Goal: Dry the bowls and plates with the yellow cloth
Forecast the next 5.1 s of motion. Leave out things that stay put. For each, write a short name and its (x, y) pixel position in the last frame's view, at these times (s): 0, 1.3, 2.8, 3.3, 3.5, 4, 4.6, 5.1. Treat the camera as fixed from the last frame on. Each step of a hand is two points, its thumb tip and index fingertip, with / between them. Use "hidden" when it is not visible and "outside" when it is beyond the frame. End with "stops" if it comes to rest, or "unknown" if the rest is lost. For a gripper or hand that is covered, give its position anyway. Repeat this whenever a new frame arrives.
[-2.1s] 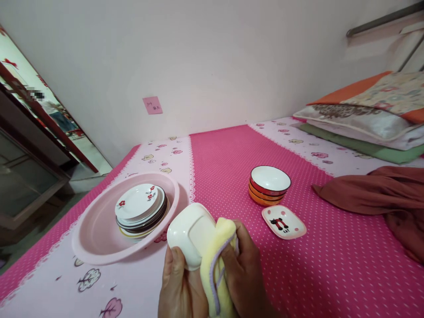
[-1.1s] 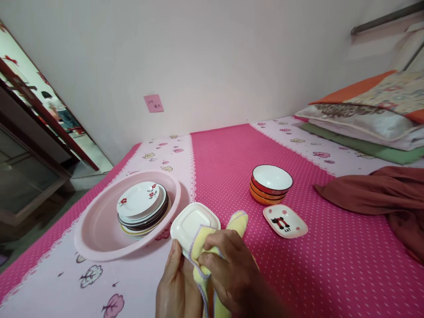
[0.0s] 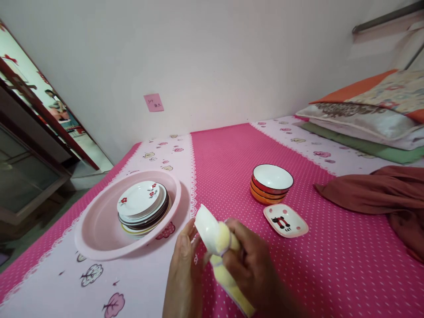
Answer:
yellow cloth: (227, 265) (222, 266) (231, 288) (225, 254) (214, 264) (240, 260) (231, 265) (232, 268)
square white dish with bear print: (207, 230) (207, 237) (206, 236) (208, 237) (208, 237) (202, 245) (206, 259) (211, 260)
left hand: (189, 230)/(196, 216) (205, 239)/(203, 217) (200, 241)/(194, 216) (209, 241)/(203, 216) (202, 236)/(206, 219) (187, 232)/(200, 220) (196, 241)/(201, 222) (208, 243)/(210, 237)
right hand: (225, 246)/(222, 250) (217, 253)/(210, 265) (225, 262)/(224, 269) (217, 248)/(213, 251) (216, 262)/(214, 274) (237, 219)/(227, 215) (220, 236)/(217, 239) (226, 240)/(221, 245)

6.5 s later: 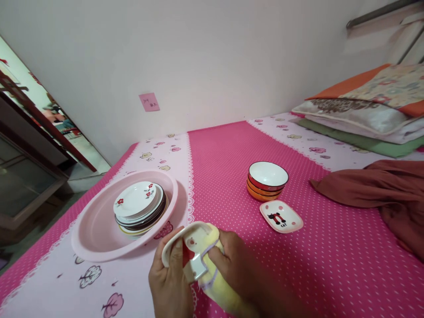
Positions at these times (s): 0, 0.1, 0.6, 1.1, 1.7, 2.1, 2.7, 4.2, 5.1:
yellow cloth: (217, 278) (213, 278) (224, 283) (216, 281) (225, 263) (234, 268) stops
square white dish with bear print: (189, 250) (185, 250) (199, 262) (181, 246) (179, 246) (185, 246) (222, 227) (279, 214) (279, 215)
left hand: (185, 236)/(180, 229) (178, 236)/(177, 230) (195, 241)/(196, 233) (173, 237)/(168, 226) (171, 239)/(169, 223) (173, 239)/(176, 223) (203, 233)/(202, 217) (195, 236)/(198, 228) (197, 235)/(200, 227)
right hand: (208, 247)/(201, 250) (204, 247)/(200, 250) (216, 251)/(209, 250) (203, 254)/(195, 249) (218, 227)/(214, 215) (220, 225)/(215, 213) (238, 217)/(248, 230) (295, 210)/(295, 216) (293, 212)/(295, 221)

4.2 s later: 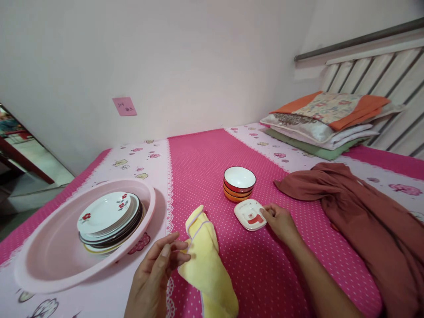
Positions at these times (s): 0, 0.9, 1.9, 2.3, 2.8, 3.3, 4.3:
yellow cloth: (207, 263) (207, 263) (207, 263) (207, 263) (207, 263) (207, 263) (205, 274)
left hand: (170, 243)/(175, 235) (172, 242)/(177, 235) (165, 243)/(170, 234) (155, 244)/(156, 267) (154, 245)/(146, 275) (151, 245)/(149, 268) (194, 251)/(196, 242)
right hand: (262, 208)/(263, 214) (261, 211)/(263, 218) (260, 211)/(261, 216) (259, 203)/(255, 199) (205, 220)/(214, 239) (208, 244)/(203, 219) (205, 261)/(195, 249)

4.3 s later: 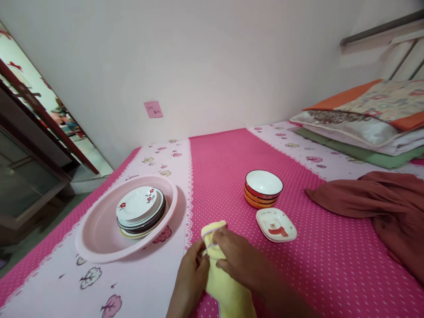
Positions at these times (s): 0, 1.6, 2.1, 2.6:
yellow cloth: (224, 276) (234, 267) stops
left hand: (213, 251)/(214, 242) (131, 201)/(121, 203) unknown
right hand: (223, 262)/(214, 249) (228, 246)/(223, 238) (227, 245)/(223, 238) (228, 244)/(225, 241)

